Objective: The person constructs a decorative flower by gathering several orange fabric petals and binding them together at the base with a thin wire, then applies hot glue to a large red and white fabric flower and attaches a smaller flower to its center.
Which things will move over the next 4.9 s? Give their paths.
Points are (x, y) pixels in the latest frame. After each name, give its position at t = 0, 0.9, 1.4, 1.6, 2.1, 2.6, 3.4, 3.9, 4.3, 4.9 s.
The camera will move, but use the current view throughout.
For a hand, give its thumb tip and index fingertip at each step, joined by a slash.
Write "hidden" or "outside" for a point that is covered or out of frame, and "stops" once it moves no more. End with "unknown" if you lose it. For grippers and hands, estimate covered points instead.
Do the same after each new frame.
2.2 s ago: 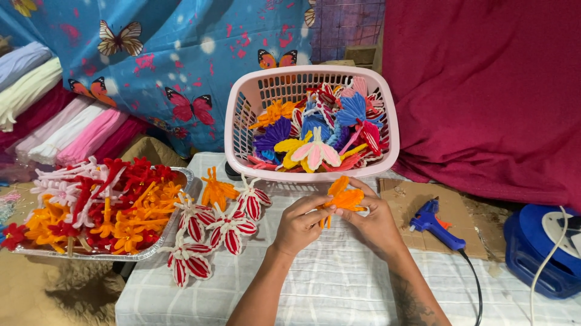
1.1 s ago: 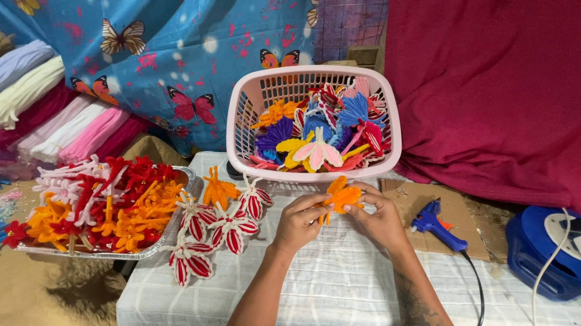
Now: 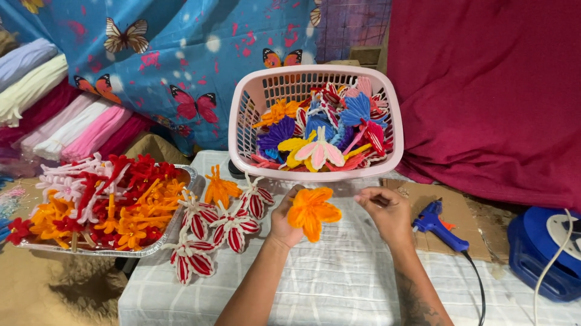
orange pipe-cleaner flower: (312, 211) (329, 195) (330, 207) (331, 210) (327, 196) (337, 202) (333, 225) (247, 284) (243, 275) (250, 275)
left hand: (295, 205)/(302, 194) (334, 214)/(309, 172) (331, 210)/(324, 191) (332, 210)/(326, 190) (332, 207)/(326, 195) (328, 207)/(324, 190) (310, 232)/(313, 213) (227, 274)/(230, 263) (226, 260)/(233, 236) (280, 159)/(285, 154)
right hand: (353, 199)/(360, 189) (336, 210)/(347, 184) (343, 207)/(350, 204) (347, 202)/(351, 197) (354, 196)/(352, 211) (355, 217)/(349, 210) (348, 216)/(344, 216) (347, 215)/(345, 216) (345, 215)/(343, 217) (345, 213)/(343, 210)

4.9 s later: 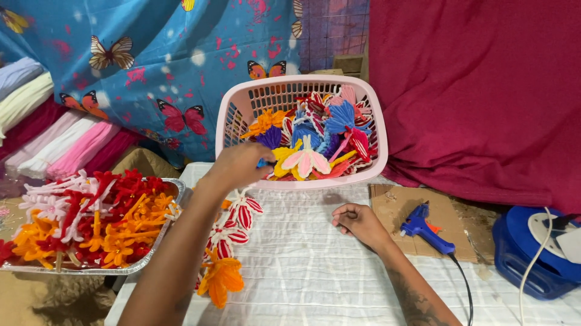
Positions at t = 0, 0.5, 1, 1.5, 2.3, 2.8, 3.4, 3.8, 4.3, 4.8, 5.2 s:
yellow petal piece: (284, 158) (286, 166) (273, 113) (267, 119) (264, 138) stops
yellow petal piece: hidden hidden hidden hidden (345, 161) (314, 136) (227, 108) (230, 109) (258, 118) (258, 134) (268, 132)
light pink and white petal piece: (306, 161) (306, 161) (276, 140) (278, 158) stops
left hand: (269, 166)/(273, 162) (294, 150)/(300, 140) (265, 113)/(266, 102) (251, 108)/(250, 95) (342, 172)/(329, 167) (297, 141)/(298, 142) (239, 123)/(237, 122) (248, 126)/(243, 124) (258, 136)/(233, 116) (276, 159)/(278, 152) (331, 132)/(325, 124)
right hand: (336, 217)/(334, 215) (335, 215)/(336, 217) (338, 218)/(335, 214) (337, 219)/(334, 215) (338, 224)/(331, 219) (340, 222)/(332, 220) (337, 224)/(327, 219) (359, 200)/(366, 184) (349, 209)/(347, 204) (349, 210)/(346, 206) (347, 213)/(343, 208)

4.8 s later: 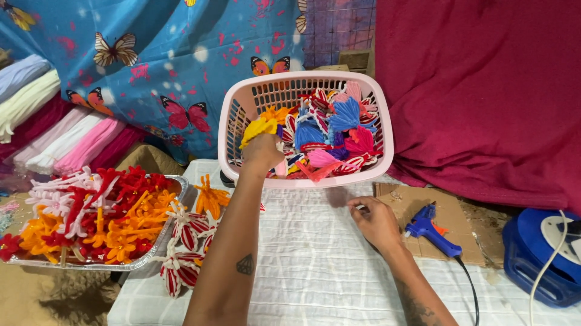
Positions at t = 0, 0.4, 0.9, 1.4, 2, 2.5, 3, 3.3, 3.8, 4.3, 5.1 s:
blue petal piece: (345, 115) (345, 115) (336, 98) (253, 76) (280, 112) hidden hidden hidden hidden hidden hidden
blue petal piece: (309, 135) (309, 135) (309, 135) (309, 135) (309, 135) (306, 111) (289, 119) (283, 118) (282, 119) (282, 111) (254, 127)
magenta and white petal piece: hidden hidden hidden hidden hidden (310, 92) (292, 101) (276, 89) (267, 95) stops
left hand: (279, 156)/(281, 149) (335, 129)/(329, 121) (322, 106)/(319, 104) (261, 96)/(258, 92) (308, 129)/(301, 121) (291, 100)/(294, 89) (283, 105)/(277, 98) (276, 99)/(256, 85) (264, 122)/(254, 106) (270, 126)/(273, 119) (282, 129)/(283, 120)

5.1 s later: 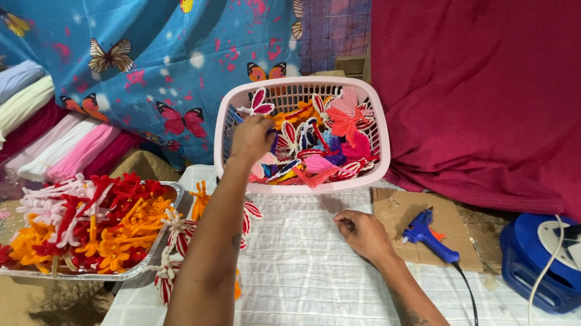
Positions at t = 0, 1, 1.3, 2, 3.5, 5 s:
red and white striped flower: (289, 139) (287, 84) (287, 89) (355, 199) (346, 226) (347, 235)
navy and white petal piece: hidden (314, 115) (307, 137) stops
blue hot glue gun: (428, 237) (428, 237) (428, 237) (428, 237) (438, 226) (390, 220)
left hand: (275, 136)/(275, 126) (271, 96)/(268, 91) (274, 101)/(275, 101) (320, 209)/(306, 180) (332, 215)/(331, 211) (335, 226)/(327, 215)
right hand: (341, 226)/(337, 221) (343, 226)/(339, 221) (345, 221)/(340, 215) (362, 202)/(368, 190) (438, 242)/(455, 227) (379, 227)/(376, 235)

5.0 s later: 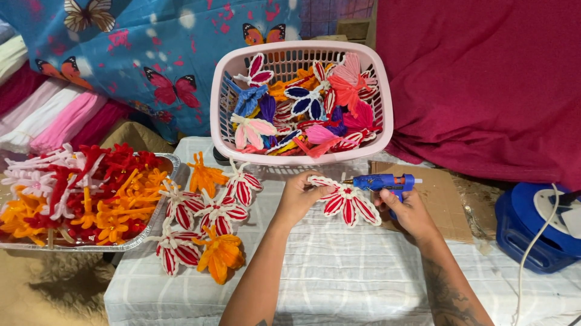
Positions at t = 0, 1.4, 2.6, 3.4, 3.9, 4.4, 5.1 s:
red and white striped flower: (346, 199) (346, 199) (342, 195) (340, 194) (338, 192) (332, 187) (325, 179)
blue hot glue gun: (389, 184) (386, 184) (388, 183) (389, 183) (388, 184) (391, 182) (423, 195)
left hand: (334, 190)/(326, 180) (333, 191)/(327, 180) (329, 187)/(323, 176) (328, 187)/(322, 176) (326, 187)/(319, 176) (321, 182)/(313, 172) (311, 172)/(304, 165)
right hand: (378, 190)/(374, 199) (379, 191)/(377, 203) (381, 188)/(381, 205) (380, 187)/(382, 205) (379, 188)/(383, 206) (383, 189)/(385, 201) (413, 209)/(428, 198)

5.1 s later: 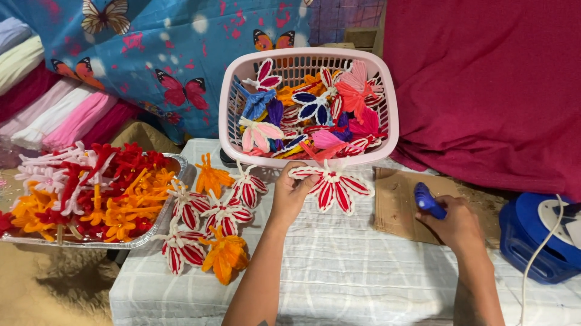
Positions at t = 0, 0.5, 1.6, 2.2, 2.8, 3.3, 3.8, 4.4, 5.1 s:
left hand: (317, 176)/(310, 169) (321, 178)/(308, 175) (330, 175)/(327, 168) (328, 181)/(331, 173) (327, 182)/(332, 176) stops
right hand: (417, 215)/(432, 205) (362, 196)/(364, 169) (339, 177)/(344, 168) (337, 179)/(341, 171) (342, 177)/(347, 168) (344, 184)/(347, 177) (340, 183)/(343, 177) (342, 184)/(340, 176) (341, 184)/(337, 176)

